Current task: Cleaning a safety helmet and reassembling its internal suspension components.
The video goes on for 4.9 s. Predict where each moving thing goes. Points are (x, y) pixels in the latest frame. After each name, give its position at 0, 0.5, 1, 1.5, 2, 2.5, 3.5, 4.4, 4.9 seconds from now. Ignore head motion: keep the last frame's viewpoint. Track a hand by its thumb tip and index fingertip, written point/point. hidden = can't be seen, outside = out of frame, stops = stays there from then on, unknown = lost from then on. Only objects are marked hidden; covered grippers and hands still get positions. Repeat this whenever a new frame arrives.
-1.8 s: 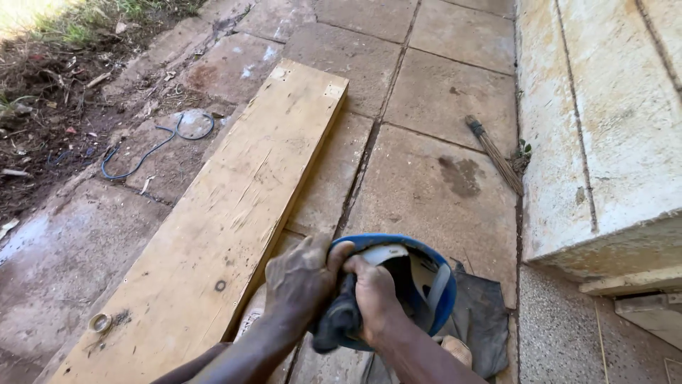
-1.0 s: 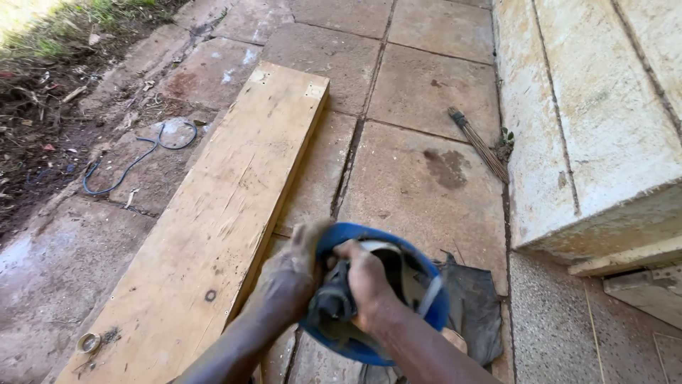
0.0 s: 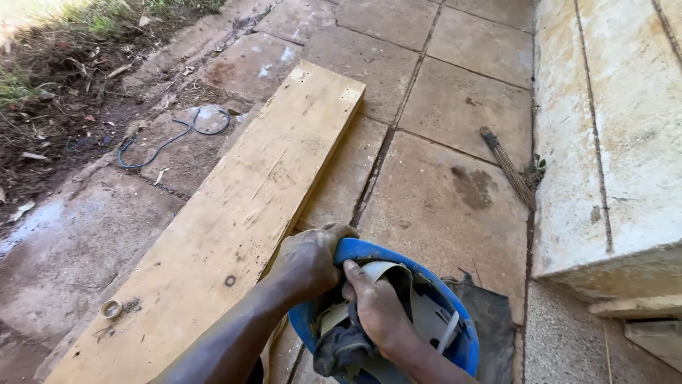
blue safety helmet: (384, 316) (376, 323) (374, 322) (374, 321) (380, 310) (370, 301) (381, 302) (380, 313) (386, 315)
small dark cleaning rag: (343, 347) (338, 365) (336, 364) (354, 369) (368, 367) (362, 362) (369, 340) (367, 353) (368, 349)
left hand: (342, 265)/(354, 236) (336, 290)/(347, 267) (333, 287)/(350, 265) (347, 283)/(361, 247) (336, 269)/(350, 247) (327, 258)/(334, 231) (336, 261)/(341, 230) (341, 262)/(336, 242) (341, 269)/(347, 248)
right hand: (349, 265)/(348, 294) (345, 295)/(351, 312) (338, 294)/(342, 304) (352, 286)/(366, 309) (347, 298)/(350, 309) (348, 282)/(345, 296) (366, 265)/(354, 254) (363, 246)/(346, 272) (360, 264)/(347, 263)

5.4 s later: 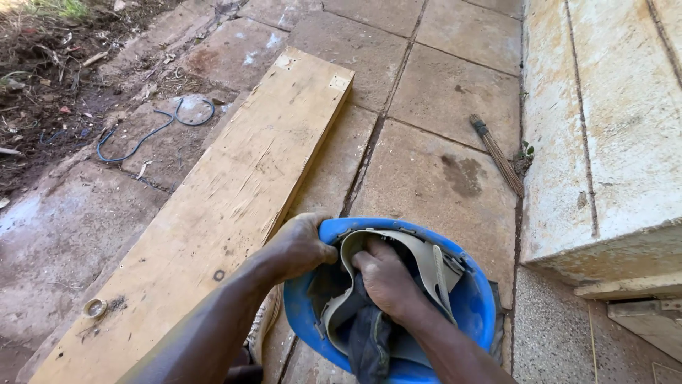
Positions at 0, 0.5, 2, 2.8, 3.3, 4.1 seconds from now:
blue safety helmet: (389, 302) (370, 270) (347, 224) (347, 222) (346, 219) (350, 211)
left hand: (338, 260)/(343, 239) (332, 236)/(327, 215) (304, 200)/(292, 192) (306, 200)/(293, 192) (307, 199)/(292, 191) (302, 195)/(293, 186)
right hand: (355, 249)/(342, 239) (357, 254)/(361, 244) (334, 279)/(358, 232) (337, 280)/(363, 226) (346, 266)/(380, 217) (355, 257)/(369, 221)

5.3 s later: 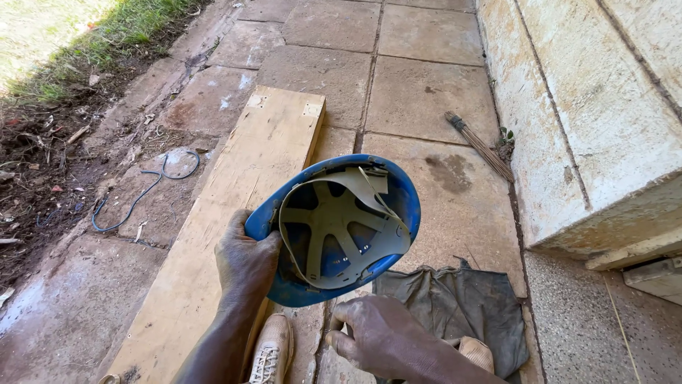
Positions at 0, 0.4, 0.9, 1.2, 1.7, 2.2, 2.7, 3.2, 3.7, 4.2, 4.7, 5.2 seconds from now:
blue safety helmet: (334, 229) (335, 229) (346, 229) (344, 235) (338, 236) (316, 220) (312, 227) (309, 226) (307, 222) (328, 238) (379, 262) (392, 276)
left hand: (284, 226)/(270, 220) (283, 226)/(271, 221) (290, 226)/(280, 223) (290, 232)/(278, 224) (282, 238)/(267, 220) (267, 228)/(248, 224) (264, 232)/(247, 229) (265, 237)/(245, 230) (263, 232)/(240, 222) (282, 235)/(266, 233) (326, 244)/(313, 242) (336, 256)/(324, 255)
right hand: (332, 342)/(339, 339) (332, 330)/(338, 326) (335, 288)/(342, 283) (339, 285)/(344, 281) (336, 290)/(342, 281) (377, 245)/(406, 205) (375, 250)/(378, 217) (369, 258)/(366, 225) (400, 222)/(397, 204) (379, 233)/(384, 216) (393, 229)/(402, 224) (409, 229)/(408, 227)

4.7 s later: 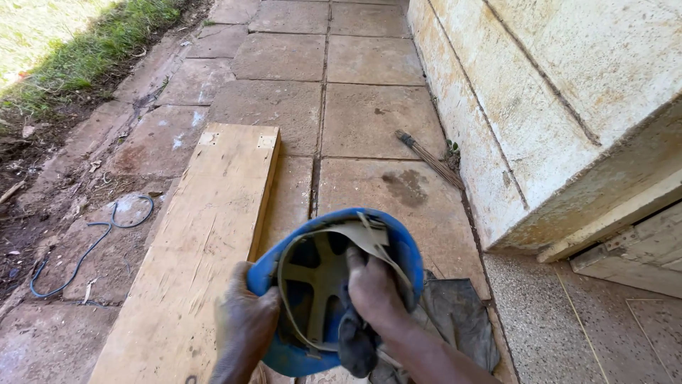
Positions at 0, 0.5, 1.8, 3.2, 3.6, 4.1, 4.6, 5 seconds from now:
blue safety helmet: (336, 291) (349, 304) (358, 312) (347, 309) (346, 301) (346, 306) (339, 302) (354, 319)
small dark cleaning rag: (357, 345) (364, 336) (362, 330) (341, 323) (338, 320) (344, 327) (326, 338) (339, 349)
left hand: (282, 280)/(269, 279) (292, 291)/(280, 291) (305, 292)/(289, 290) (289, 296)/(278, 288) (291, 291)/(275, 292) (295, 290)/(277, 296) (284, 288)/(268, 292) (296, 297)/(284, 295)
right hand: (349, 255)/(359, 249) (365, 254)/(365, 250) (350, 251)/(351, 251) (334, 262)/(327, 269) (331, 262)/(326, 268) (329, 263)/(327, 255) (326, 277)/(338, 256) (307, 292)/(304, 285)

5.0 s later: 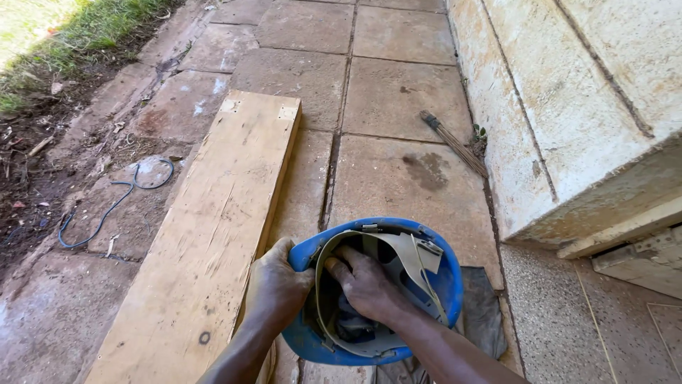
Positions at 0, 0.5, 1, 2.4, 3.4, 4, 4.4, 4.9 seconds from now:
blue safety helmet: (372, 292) (367, 297) (368, 291) (362, 298) (359, 301) (359, 297) (361, 289) (344, 291)
small dark cleaning rag: (355, 320) (352, 327) (343, 310) (345, 328) (342, 333) (342, 327) (346, 313) (341, 324)
left hand: (316, 267)/(303, 263) (313, 271)/(300, 273) (312, 266)/(305, 258) (309, 273)/(301, 260) (302, 239)/(295, 262) (322, 261)/(311, 253) (316, 260)/(303, 252) (290, 242)/(295, 249)
right hand: (327, 262)/(323, 255) (327, 267)/(326, 265) (334, 248)/(326, 246) (326, 262)/(327, 276) (324, 268)/(324, 268) (331, 269)/(326, 269) (325, 259)/(321, 251) (333, 268)/(333, 263)

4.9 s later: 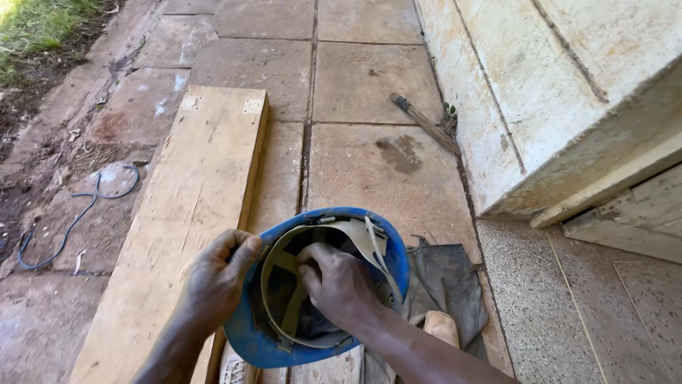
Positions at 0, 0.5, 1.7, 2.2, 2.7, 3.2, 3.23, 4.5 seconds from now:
blue safety helmet: (318, 287) (316, 298) (335, 281) (347, 268) (326, 315) (316, 322) (318, 323) (312, 319)
small dark cleaning rag: (317, 321) hidden (318, 337) (337, 325) (314, 341) (305, 357) (307, 358) (311, 354)
left hand: (256, 242)/(263, 249) (265, 240)/(270, 259) (284, 235)/(282, 245) (261, 236)/(281, 260) (269, 237)/(287, 262) (271, 235)/(284, 261) (271, 235)/(284, 260) (279, 226)/(285, 248)
right hand: (304, 265)/(304, 259) (284, 272)/(279, 245) (284, 293)/(279, 292) (304, 266)/(295, 263) (277, 299)/(274, 287) (276, 302)/(275, 299) (276, 302)/(275, 299) (271, 309)/(267, 311)

